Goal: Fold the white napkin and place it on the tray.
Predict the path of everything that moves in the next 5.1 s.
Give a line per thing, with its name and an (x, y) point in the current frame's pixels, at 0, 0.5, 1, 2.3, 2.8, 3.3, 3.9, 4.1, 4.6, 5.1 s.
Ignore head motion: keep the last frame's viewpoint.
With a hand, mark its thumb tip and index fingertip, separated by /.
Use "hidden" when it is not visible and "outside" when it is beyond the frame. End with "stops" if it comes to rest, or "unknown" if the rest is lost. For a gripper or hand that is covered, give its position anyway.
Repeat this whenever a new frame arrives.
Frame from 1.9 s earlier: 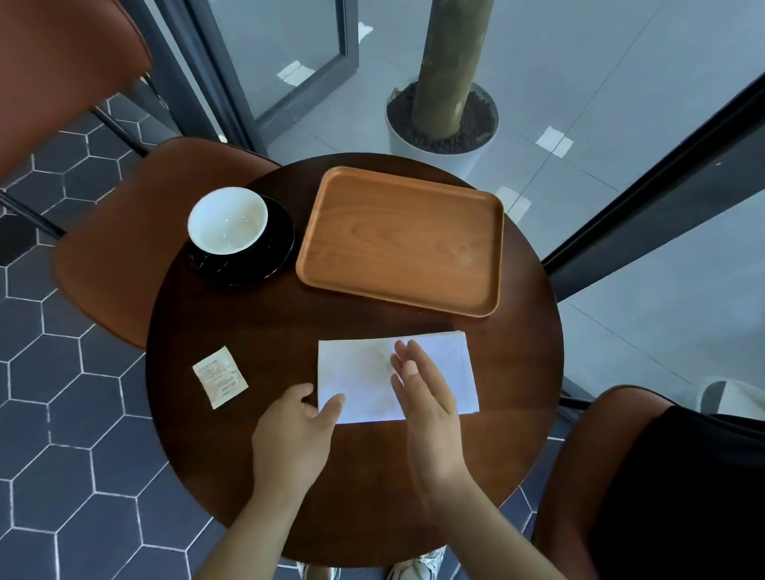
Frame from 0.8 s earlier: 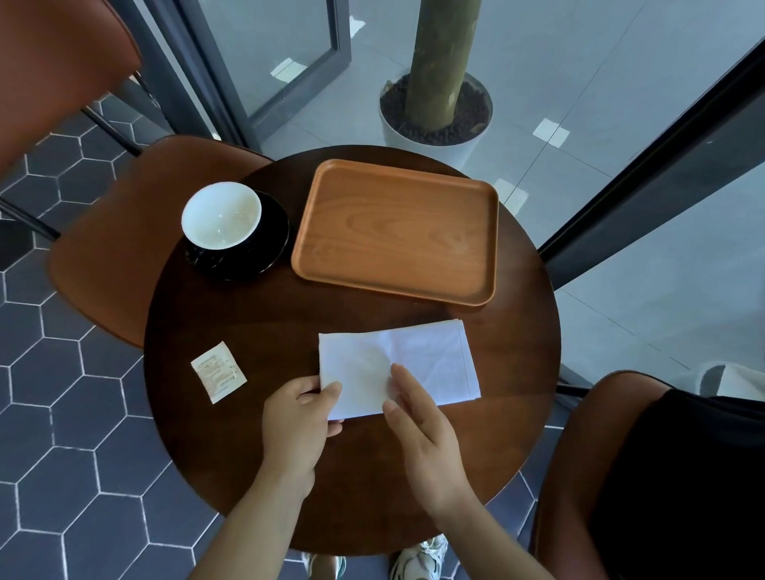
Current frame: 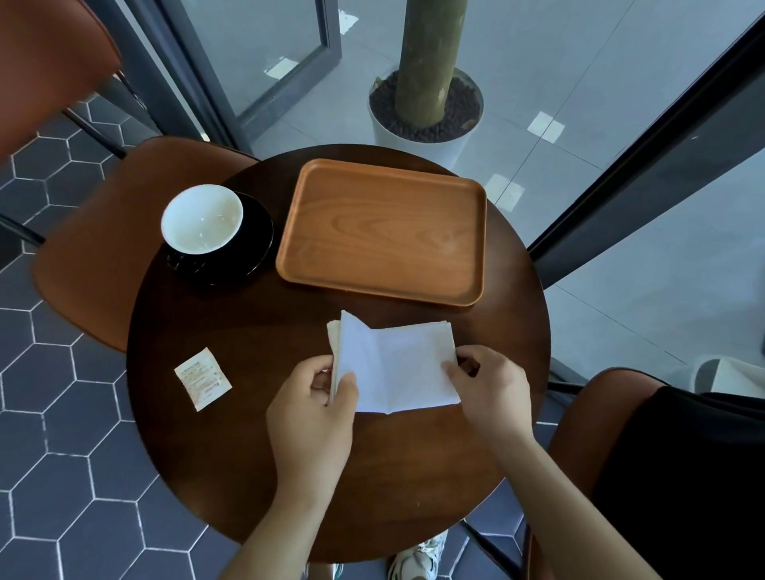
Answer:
white cloth napkin: (394, 367) (419, 337) (419, 344) (427, 371) (426, 372) (420, 355) (408, 334) (405, 332) (366, 308) (332, 260)
left hand: (345, 371)/(338, 359) (432, 365)/(426, 355) (459, 388)/(460, 377) (406, 406)/(389, 378) (402, 393)/(396, 388) (390, 347)/(370, 326) (390, 365)/(373, 322) (380, 361)/(363, 320) (342, 332)/(332, 295) (295, 273)/(295, 245)
right hand: (451, 358)/(456, 349) (448, 360)/(461, 350) (447, 334)/(450, 350) (453, 360)/(450, 320) (447, 361)/(448, 341) (440, 365)/(458, 335) (438, 350)/(443, 338) (431, 351)/(439, 344) (390, 327)/(399, 323) (353, 285)/(361, 279)

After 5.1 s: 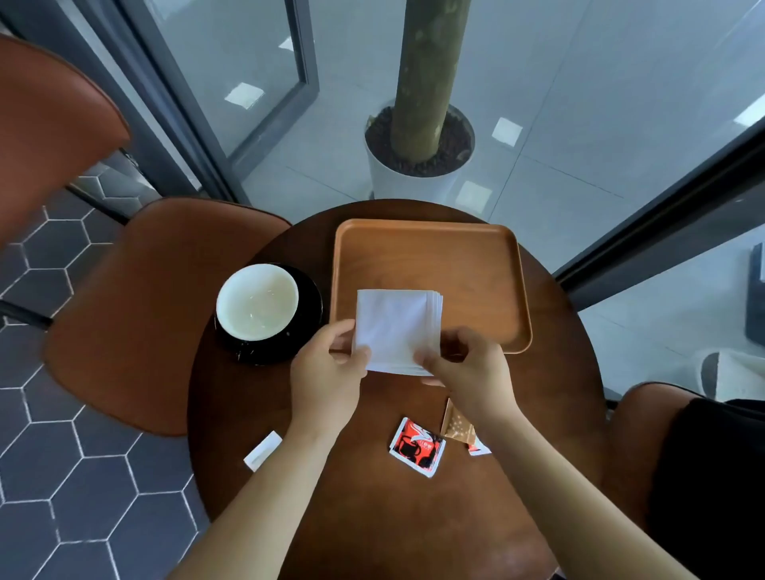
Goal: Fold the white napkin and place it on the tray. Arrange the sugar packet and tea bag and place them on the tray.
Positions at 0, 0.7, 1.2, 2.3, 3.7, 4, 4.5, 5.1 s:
white cloth napkin: (398, 330) (391, 300) (391, 300) (378, 253) stops
brown sugar packet with white back: (263, 451) (263, 451) (263, 451) (263, 451) (263, 451) (272, 455) (285, 463) (392, 442)
left hand: (363, 347)/(362, 321) (369, 321)/(366, 319) (366, 340)/(364, 329) (353, 270)/(355, 269) (369, 299)/(360, 280) (338, 362)/(339, 344) (306, 483)/(282, 446) (409, 462)/(392, 415)
right hand: (421, 353)/(428, 346) (410, 314)/(427, 299) (417, 328)/(419, 322) (398, 282)/(400, 271) (399, 285)/(402, 263) (418, 328)/(419, 306) (474, 447)/(476, 402) (458, 446)/(465, 409)

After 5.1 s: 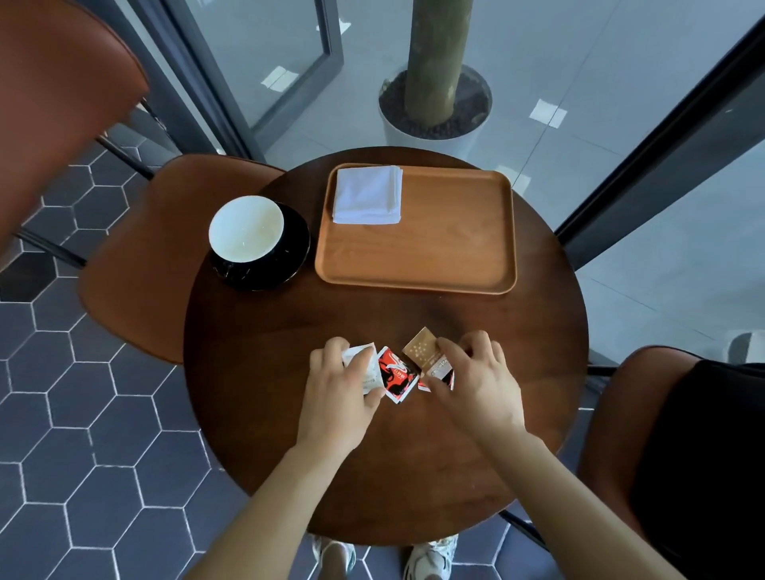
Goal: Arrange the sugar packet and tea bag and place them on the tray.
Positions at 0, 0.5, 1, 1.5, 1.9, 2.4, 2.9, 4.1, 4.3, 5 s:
brown sugar packet with white back: (365, 367) (366, 359) (341, 355) (332, 362) (320, 376) (336, 402) (343, 405) (340, 392) (338, 391) (349, 376)
brown and white sugar packet: (428, 353) (437, 353) (438, 353) (391, 350) (370, 355) (346, 391) (351, 389) (340, 390) (339, 390) (349, 375)
left hand: (381, 388)/(368, 345) (362, 376)/(360, 364) (328, 344)/(323, 318) (332, 380)/(312, 346) (319, 405)/(309, 368) (335, 420)/(323, 395) (337, 418)/(324, 381) (341, 391)/(336, 378) (341, 399)/(336, 382) (336, 373)/(337, 365)
right hand: (430, 376)/(441, 344) (439, 380)/(445, 346) (444, 370)/(445, 341) (394, 365)/(393, 339) (362, 371)/(373, 341) (364, 393)/(343, 365) (378, 394)/(374, 385) (352, 396)/(345, 387) (345, 399)/(340, 393) (364, 372)/(358, 367)

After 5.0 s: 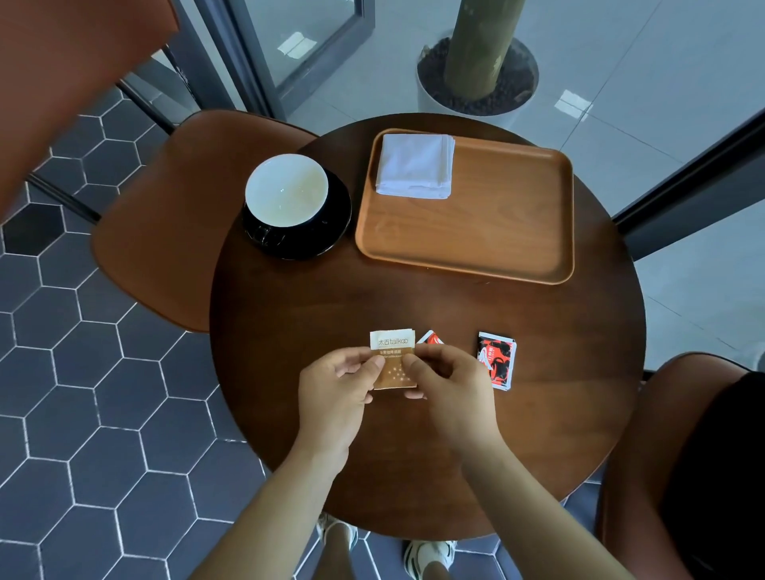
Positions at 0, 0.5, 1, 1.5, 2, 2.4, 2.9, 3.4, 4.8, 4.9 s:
brown sugar packet with white back: (392, 360) (415, 281) (393, 222) (391, 233) stops
brown and white sugar packet: (392, 359) (414, 280) (393, 220) (387, 231) stops
red and black tea bag: (430, 341) (430, 341) (430, 341) (430, 341) (430, 341) (430, 341) (430, 341) (430, 341) (424, 386) (422, 387)
red and black tea bag: (496, 360) (496, 360) (496, 360) (496, 360) (496, 360) (496, 360) (496, 360) (496, 360) (495, 388) (474, 388)
left hand: (377, 356)/(379, 347) (355, 319)/(335, 291) (359, 317)/(335, 288) (359, 316)/(335, 289) (359, 316)/(335, 289) (359, 314)/(335, 289) (360, 315)/(336, 288) (413, 350)/(402, 314) (423, 407)/(410, 366) (420, 407)/(409, 364)
right hand: (408, 357)/(405, 351) (430, 276)/(428, 275) (406, 212)/(404, 213) (403, 224)/(407, 230) (393, 227)/(406, 220) (393, 230)/(403, 212) (411, 237)/(410, 228) (492, 315)/(490, 303) (505, 382)/(490, 369) (490, 374)/(463, 354)

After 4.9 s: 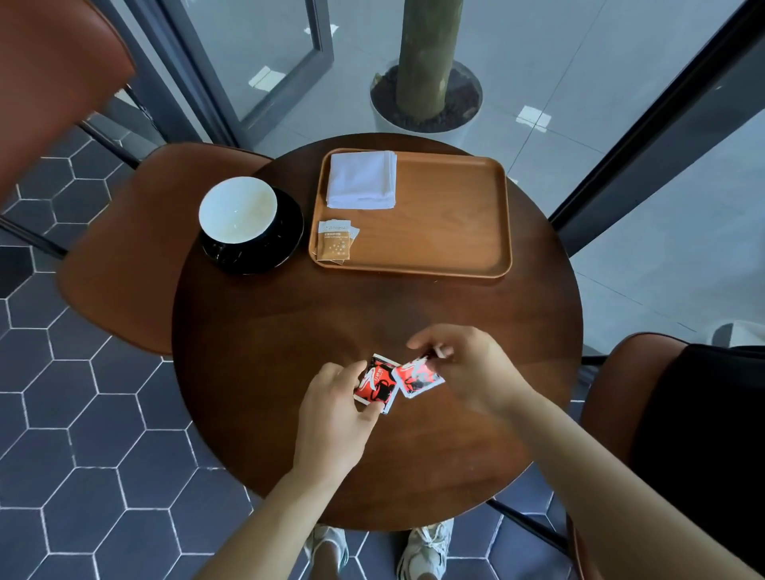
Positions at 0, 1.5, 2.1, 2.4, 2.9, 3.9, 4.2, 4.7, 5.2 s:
red and black tea bag: (377, 383) (407, 378) (409, 378) (407, 365) (410, 279) (370, 246) (368, 243) hidden hidden
red and black tea bag: (418, 375) (406, 378) (410, 378) (407, 364) (401, 273) (353, 233) (340, 226) stops
left hand: (378, 402)/(365, 363) (401, 377)/(397, 380) (400, 386)/(398, 380) (397, 373)/(395, 364) (333, 312)/(320, 291) (334, 313)/(325, 291) (331, 314)/(325, 292) (347, 282)/(334, 256) (349, 283)/(337, 264)
right hand: (439, 364)/(412, 347) (417, 384)/(419, 354) (422, 368)/(420, 366) (421, 362)/(412, 360) (423, 276)/(414, 286) (389, 236)/(401, 232) (385, 219)/(382, 213) (333, 218)/(332, 212) (344, 229)/(334, 219)

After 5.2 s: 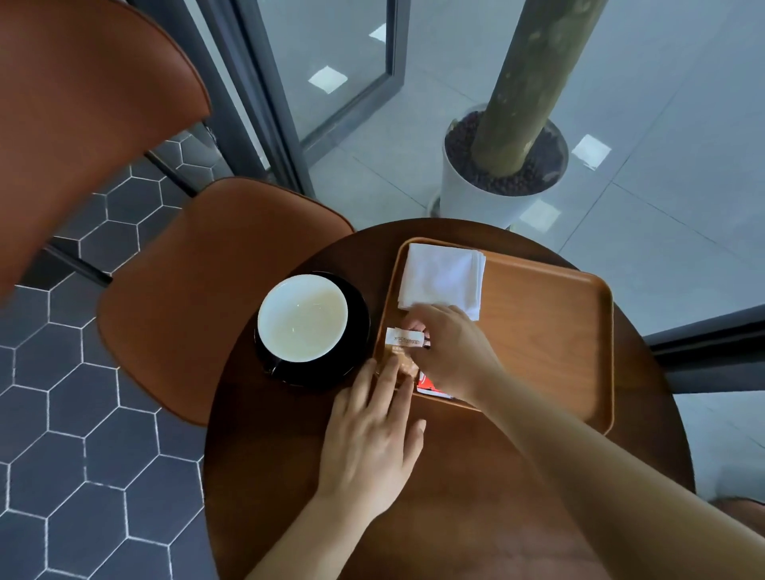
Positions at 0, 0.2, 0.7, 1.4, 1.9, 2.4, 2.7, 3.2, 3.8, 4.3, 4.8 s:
red and black tea bag: (430, 385) (430, 385) (430, 385) (441, 372) (446, 365) (444, 363) (438, 361) stops
left hand: (415, 418)/(401, 383) (412, 418)/(403, 384) (402, 419)/(396, 378) (413, 410)/(409, 365) (415, 409)/(408, 372) stops
right hand: (415, 344)/(405, 328) (417, 346)/(407, 324) (405, 350)/(410, 332) (448, 369)/(475, 362) (455, 358)/(462, 347) (449, 362)/(464, 352) (442, 358)/(458, 353) (437, 358)/(454, 328) (450, 364)/(462, 349) (443, 364)/(453, 332) (444, 362)/(451, 331)

